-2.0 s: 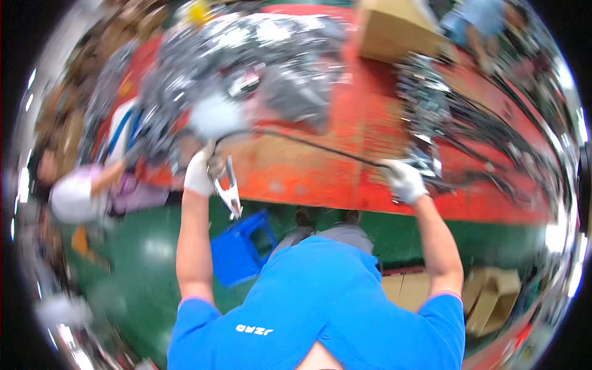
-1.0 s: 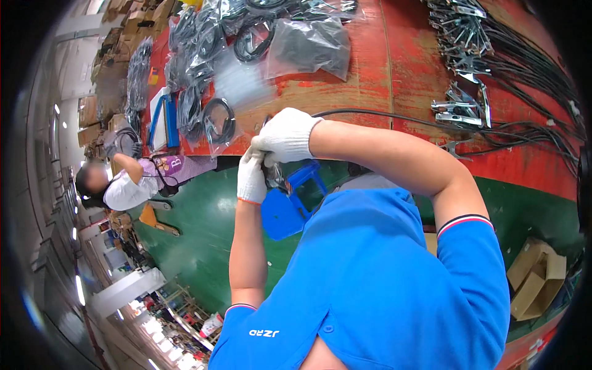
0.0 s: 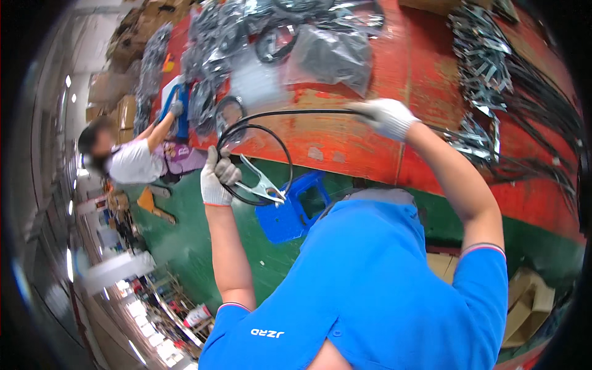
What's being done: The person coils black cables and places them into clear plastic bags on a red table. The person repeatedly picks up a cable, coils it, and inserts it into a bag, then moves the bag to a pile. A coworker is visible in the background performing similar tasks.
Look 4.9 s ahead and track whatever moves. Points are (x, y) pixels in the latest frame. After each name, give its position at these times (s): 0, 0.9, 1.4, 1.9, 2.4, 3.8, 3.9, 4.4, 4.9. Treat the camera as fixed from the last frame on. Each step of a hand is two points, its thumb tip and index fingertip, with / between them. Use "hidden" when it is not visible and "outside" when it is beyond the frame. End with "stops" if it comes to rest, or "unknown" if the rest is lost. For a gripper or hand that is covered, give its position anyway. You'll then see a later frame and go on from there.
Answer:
black cable with metal clamp: (264, 129) (316, 180) (256, 158) (305, 147) (290, 173) (323, 146) (322, 145) (310, 125) (309, 129)
left hand: (207, 150)/(224, 153) (273, 144)/(289, 165) (207, 152)/(223, 158) (287, 138)/(300, 151) (240, 162)/(253, 174) (329, 157)/(327, 168) (329, 157)/(326, 166) (327, 158)/(317, 155) (305, 153)/(296, 144)
right hand: (359, 120)/(348, 108) (297, 148)/(301, 136) (421, 151)/(413, 141) (317, 179)/(315, 171) (413, 122)/(412, 114) (356, 122)/(348, 130) (362, 114)/(353, 119) (340, 99)/(335, 118) (329, 123)/(343, 117)

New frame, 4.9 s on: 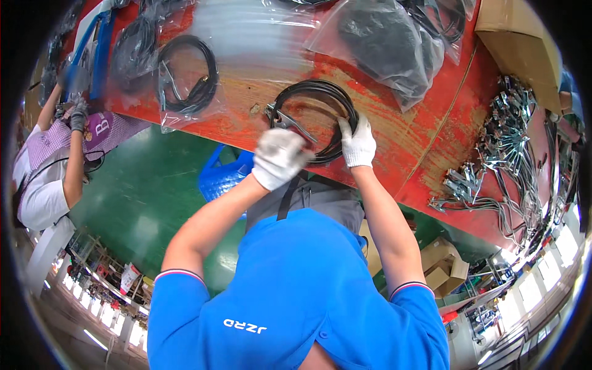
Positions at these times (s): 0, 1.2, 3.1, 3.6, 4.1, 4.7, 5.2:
black cable with metal clamp: (313, 120) (317, 119) (305, 125) (300, 129) stops
clear plastic bag: hidden hidden hidden (270, 43) (295, 57) (303, 56) (285, 41)
left hand: (307, 157)/(296, 143) (308, 114)/(286, 90) (297, 109)/(294, 96) (281, 78)/(282, 71) (300, 77)/(301, 76) (299, 66)/(299, 63) (309, 63)/(309, 61)
right hand: (342, 119)/(356, 114) (339, 119)/(364, 101) (340, 105)/(344, 93) (347, 90)/(349, 84) (361, 54)/(365, 55) (315, 75)/(316, 77) (316, 74)/(316, 48)

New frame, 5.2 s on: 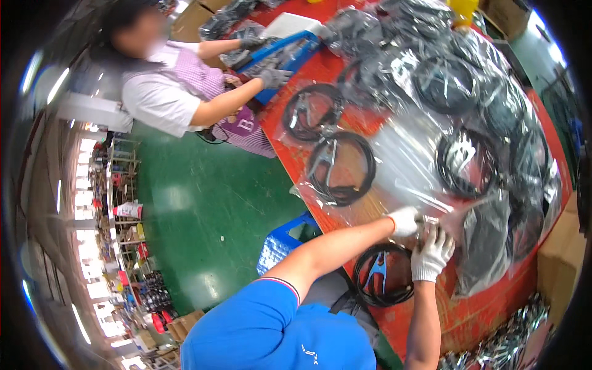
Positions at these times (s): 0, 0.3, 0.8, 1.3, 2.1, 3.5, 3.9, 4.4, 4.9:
clear plastic bag: (421, 202) (419, 205) (421, 226) (414, 221) (414, 217) (407, 234) (406, 236) (402, 231) (398, 232)
left hand: (424, 230)/(423, 226) (422, 243)/(420, 229) (397, 223)/(397, 219) (383, 234)/(382, 228) (377, 220)/(368, 224) (371, 232)/(368, 226) (377, 234)/(369, 230) (368, 228)/(360, 228) (358, 236)/(356, 233)
right hand: (423, 243)/(437, 227) (431, 243)/(434, 235) (446, 254)/(453, 248) (415, 268)/(417, 267) (420, 261)/(411, 268) (416, 271)/(417, 268) (411, 270)/(413, 266) (413, 269)/(413, 267) (413, 269)/(411, 272)

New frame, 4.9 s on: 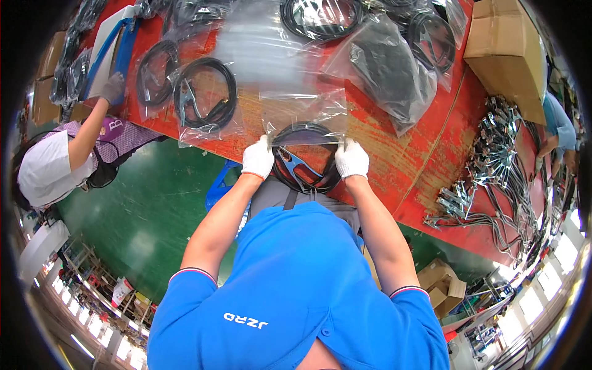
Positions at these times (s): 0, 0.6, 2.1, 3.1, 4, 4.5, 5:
black cable with metal clamp: (304, 158) (307, 159) (310, 163) (201, 94) (207, 90) (209, 91) (194, 81)
clear plastic bag: (304, 117) (299, 120) (298, 141) (203, 103) (206, 95) (210, 94) (193, 86)
left hand: (268, 145)/(265, 144) (269, 159)/(264, 160) (282, 191)/(279, 192) (177, 156)/(181, 155) (241, 105)/(208, 94) (249, 115)/(212, 95) (227, 110)/(194, 86)
right hand: (342, 140)/(344, 144) (341, 145)/(345, 149) (350, 157)/(352, 167) (253, 147)/(266, 146) (362, 155)/(367, 158) (363, 156)/(369, 160) (363, 158)/(370, 162)

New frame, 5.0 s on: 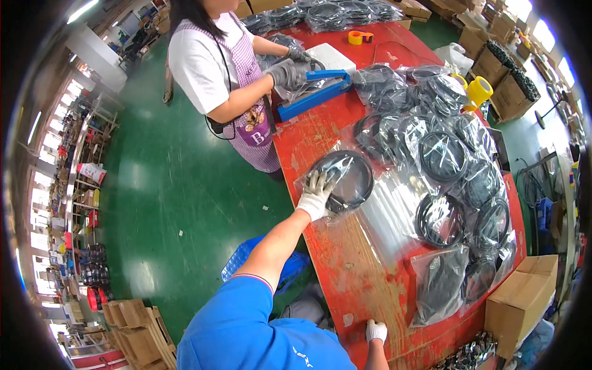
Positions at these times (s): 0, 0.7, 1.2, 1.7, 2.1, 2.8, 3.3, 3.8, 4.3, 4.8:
black cable with metal clamp: outside outside outside outside outside outside outside outside (357, 362) (341, 336)
left hand: (333, 218)/(333, 180) (329, 233)/(320, 217) unknown
right hand: (372, 321)/(372, 326) (373, 321)/(372, 328) (373, 321)/(372, 327) (367, 317)/(368, 323) (370, 337)/(367, 338) outside outside outside (392, 348)/(395, 345) (391, 329)/(394, 326)

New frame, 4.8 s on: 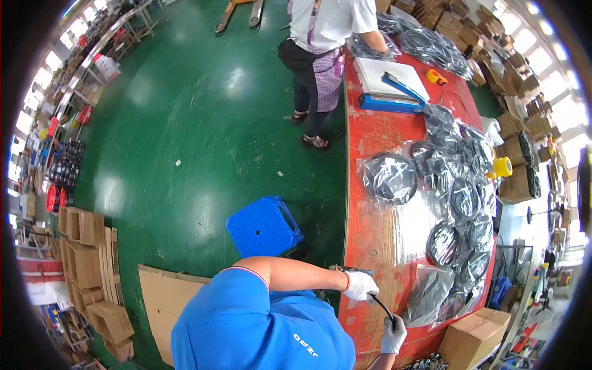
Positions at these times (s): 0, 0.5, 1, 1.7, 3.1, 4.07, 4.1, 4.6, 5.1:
black cable with metal clamp: (382, 307) (405, 299) (427, 328) (436, 336) (389, 369) (405, 351) (406, 347) (421, 341) (398, 366)
left hand: (371, 303)/(368, 300) (382, 248)/(382, 249) (382, 237)/(373, 244) (393, 276)/(377, 274) (411, 310)/(400, 317) (417, 290)/(402, 299) (419, 280)/(405, 291) (422, 265)/(409, 269) (413, 314)/(391, 321)
right hand: (388, 321)/(391, 319) (374, 355)/(376, 352) (382, 362)/(387, 356) (416, 361)/(420, 356) (406, 329)/(409, 323) (403, 325)/(404, 316) (400, 328)/(402, 319) (354, 344)/(354, 341) (402, 317)/(407, 312)

